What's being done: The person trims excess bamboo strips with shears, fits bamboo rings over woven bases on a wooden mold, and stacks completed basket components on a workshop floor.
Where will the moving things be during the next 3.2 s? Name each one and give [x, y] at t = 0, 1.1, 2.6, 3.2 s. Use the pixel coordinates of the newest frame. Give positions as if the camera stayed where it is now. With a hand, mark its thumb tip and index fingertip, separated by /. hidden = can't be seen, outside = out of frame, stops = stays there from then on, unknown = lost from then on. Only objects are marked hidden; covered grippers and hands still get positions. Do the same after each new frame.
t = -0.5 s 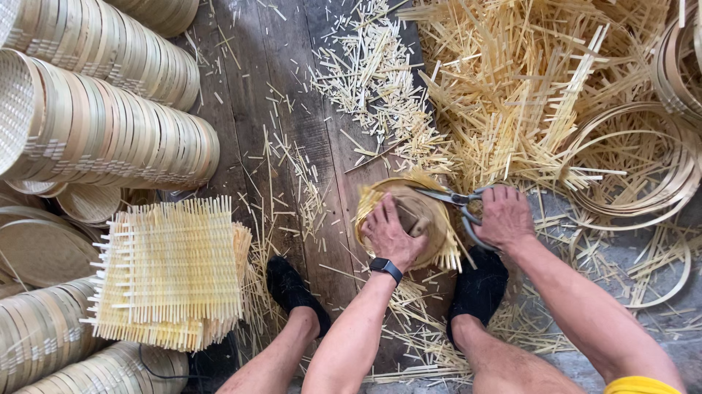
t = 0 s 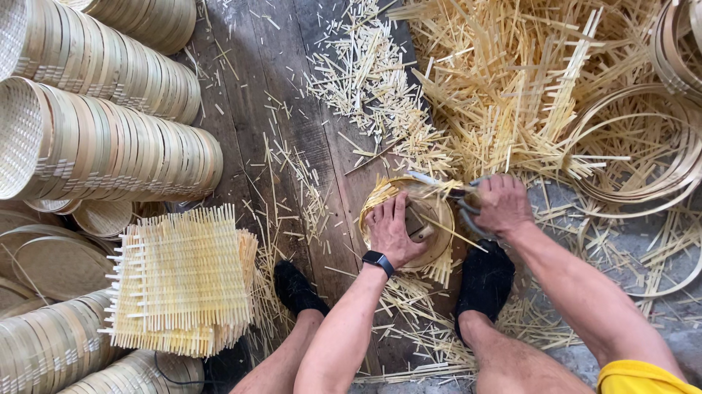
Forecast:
round woven bamboo base with wooden mold: [408, 220] [408, 225] [400, 232] [389, 227]
left hand: [432, 236]/[403, 190] [417, 243]/[396, 192] [415, 257]/[427, 238] [416, 237]/[371, 208]

